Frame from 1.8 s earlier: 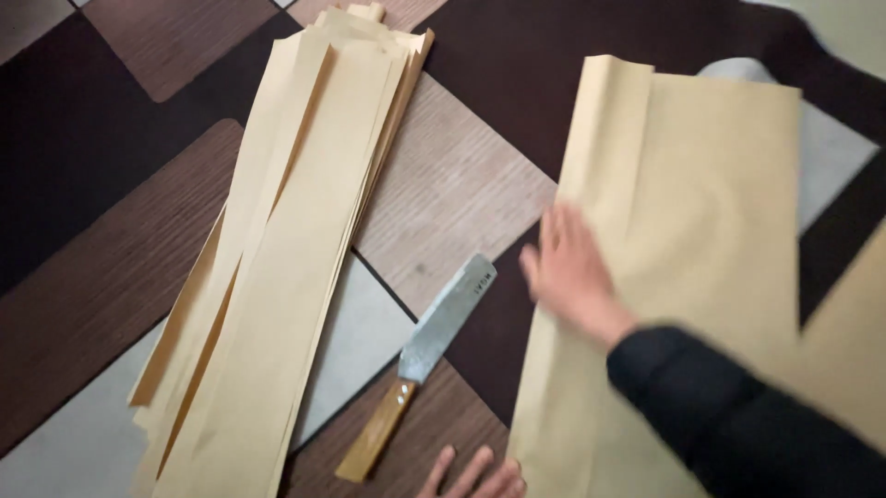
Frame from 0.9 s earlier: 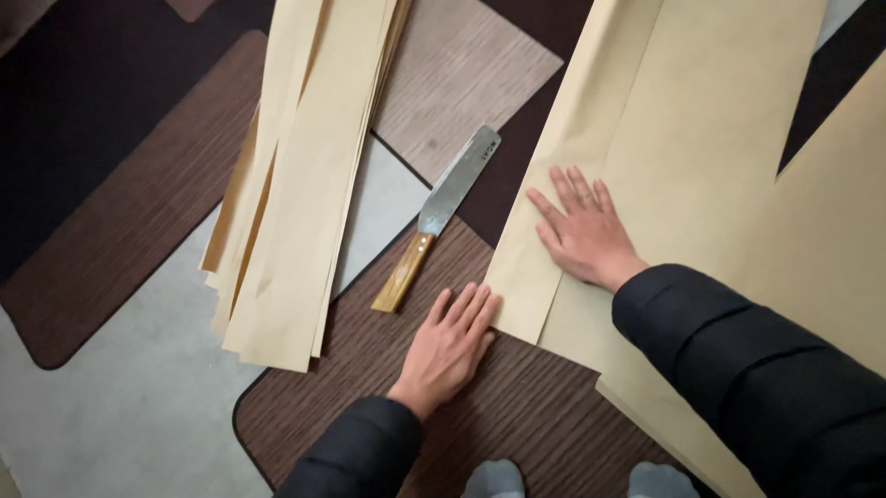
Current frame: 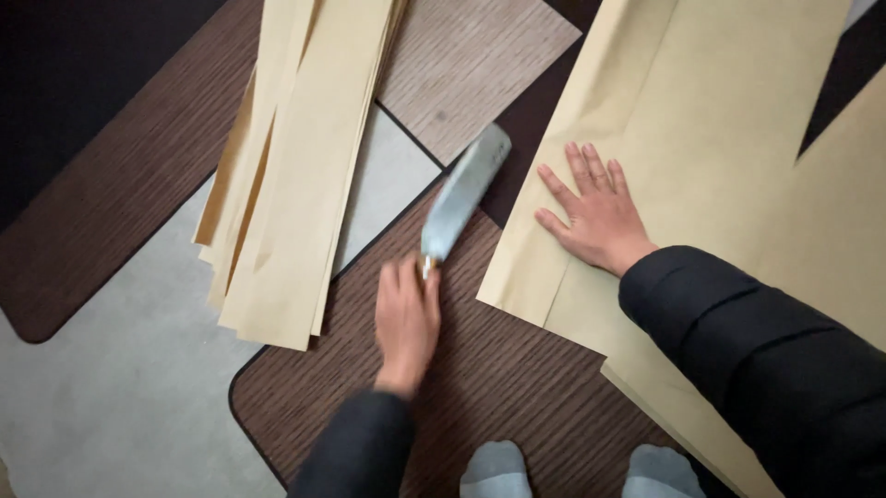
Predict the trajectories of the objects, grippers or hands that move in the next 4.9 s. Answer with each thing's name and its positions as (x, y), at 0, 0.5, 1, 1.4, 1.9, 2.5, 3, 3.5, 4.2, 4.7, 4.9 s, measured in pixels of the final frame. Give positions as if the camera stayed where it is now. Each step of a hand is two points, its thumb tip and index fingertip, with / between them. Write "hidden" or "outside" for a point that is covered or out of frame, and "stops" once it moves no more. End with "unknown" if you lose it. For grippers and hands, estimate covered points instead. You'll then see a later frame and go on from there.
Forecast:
knife with wooden handle: (439, 238) (483, 388) (482, 327) (482, 320) (477, 326) (461, 348) (457, 338) (462, 306) (478, 241) (478, 224) (478, 224)
left hand: (435, 276)/(417, 258) (472, 426)/(456, 397) (482, 365)/(462, 343) (483, 352)/(464, 330) (475, 361)/(457, 340) (458, 384)/(438, 360) (453, 375)/(435, 352) (456, 340)/(440, 317) (467, 274)/(454, 250) (534, 281)/(531, 254) (532, 284)/(530, 255)
right hand: (535, 213)/(539, 170) (539, 209)/(540, 163) (535, 212)/(540, 164) (535, 215)/(542, 163) (533, 217)/(542, 164) (534, 219)/(543, 165) (535, 218)/(544, 164) (536, 219)/(555, 158) (538, 221)/(564, 155) (547, 207)/(561, 156) (557, 148)/(571, 111)

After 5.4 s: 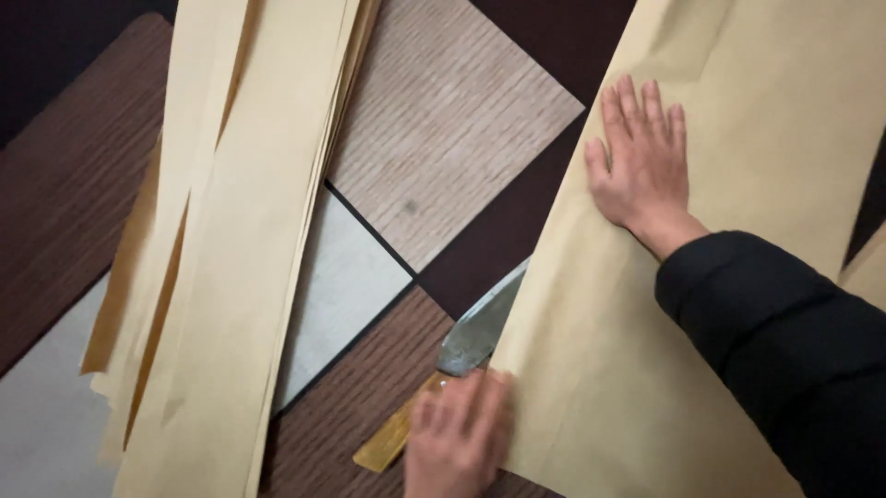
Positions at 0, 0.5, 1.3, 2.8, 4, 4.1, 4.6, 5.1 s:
knife with wooden handle: (458, 354) (479, 346) (489, 268) (523, 170) (565, 85) (569, 68) (593, 2) (492, 142)
left hand: (506, 411)/(502, 377) (474, 383)/(447, 353) (476, 304)/(459, 271) (555, 234)/(547, 210) (552, 135)/(531, 103) (555, 118)/(535, 88) (575, 53)/(554, 24) (472, 201)/(448, 168)
right hand: (592, 141)/(608, 86) (593, 144)/(610, 89) (596, 142)/(612, 87) (639, 44)/(643, 2) (635, 54)/outside (635, 54)/outside (630, 58)/outside (651, 45)/(668, 7)

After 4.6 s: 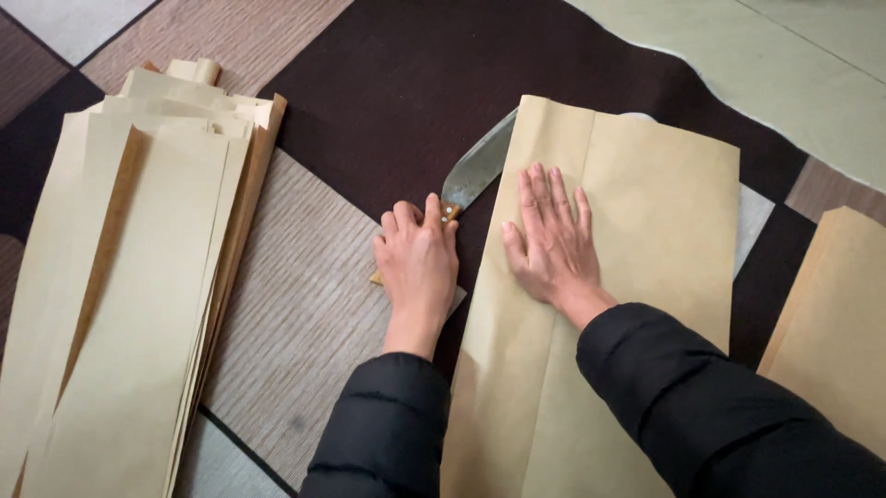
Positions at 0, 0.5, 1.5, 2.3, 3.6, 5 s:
knife with wooden handle: (460, 190) (373, 346) outside stops
large tan paper sheet: (609, 373) (609, 373) (609, 373) (609, 373) (609, 373) (530, 401)
creased tan paper strip: (501, 367) (501, 367) (501, 367) (514, 466) outside outside
left hand: (455, 226)/(431, 202) (365, 400)/(333, 373) outside/(376, 496) outside outside outside
right hand: (505, 229)/(521, 175) (519, 223)/(528, 188) outside/(522, 487) outside outside outside

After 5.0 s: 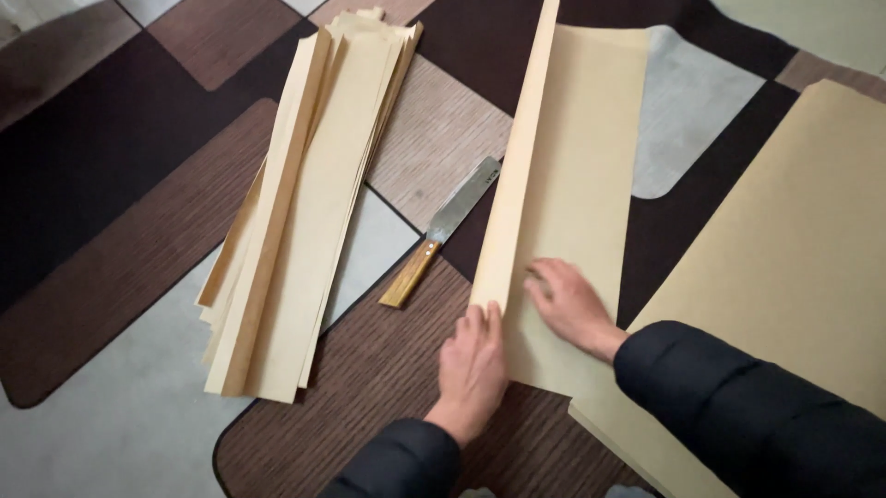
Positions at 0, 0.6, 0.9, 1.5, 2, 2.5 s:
right hand: (527, 281)/(528, 266) (531, 299)/(540, 301) (532, 301)/(545, 309) (539, 307)/(552, 317) (541, 307)/(552, 319) (545, 312)/(567, 308)

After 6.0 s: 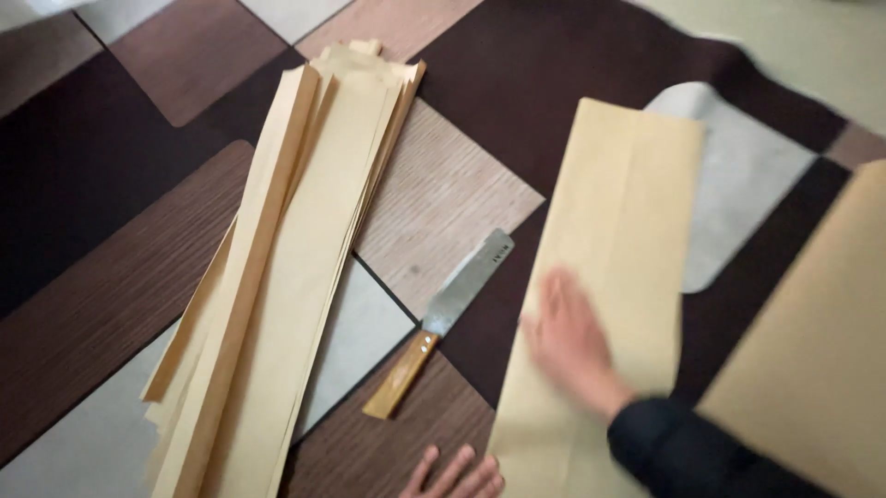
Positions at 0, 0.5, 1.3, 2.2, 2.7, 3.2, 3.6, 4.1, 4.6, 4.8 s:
knife with wooden handle: (440, 317) (440, 317) (437, 325) outside outside outside outside outside outside outside
large tan paper sheet: (609, 304) (599, 275) (596, 283) stops
left hand: (482, 493)/(501, 473) (505, 460)/(507, 414) (438, 354)/(417, 333) outside outside outside outside outside outside outside
right hand: (527, 318)/(547, 276) (539, 358)/(538, 312) (528, 355)/(533, 311) (530, 356)/(532, 310) (522, 361)/(532, 310) stops

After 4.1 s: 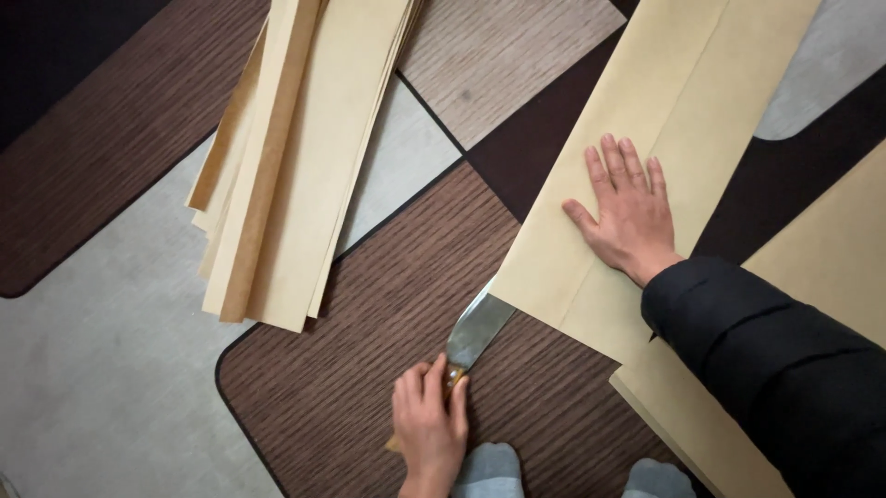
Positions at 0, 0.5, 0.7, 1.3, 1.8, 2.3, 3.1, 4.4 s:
knife with wooden handle: (465, 346) (471, 324) (469, 321) (476, 280) (503, 211) (529, 147) (525, 145) (560, 96)
left hand: (463, 379)/(443, 358) (470, 355)/(450, 333) (466, 350)/(448, 329) (471, 309)/(455, 288) (494, 239)/(479, 217) (522, 181)/(506, 154) (555, 228)/(559, 205) (547, 124)/(533, 106)
right hand: (567, 201)/(589, 148) (566, 203)/(589, 149) (565, 202)/(590, 148) (565, 205)/(598, 144) (563, 210)/(605, 145) (557, 216)/(599, 156) (656, 20)/outside (656, 21)/outside

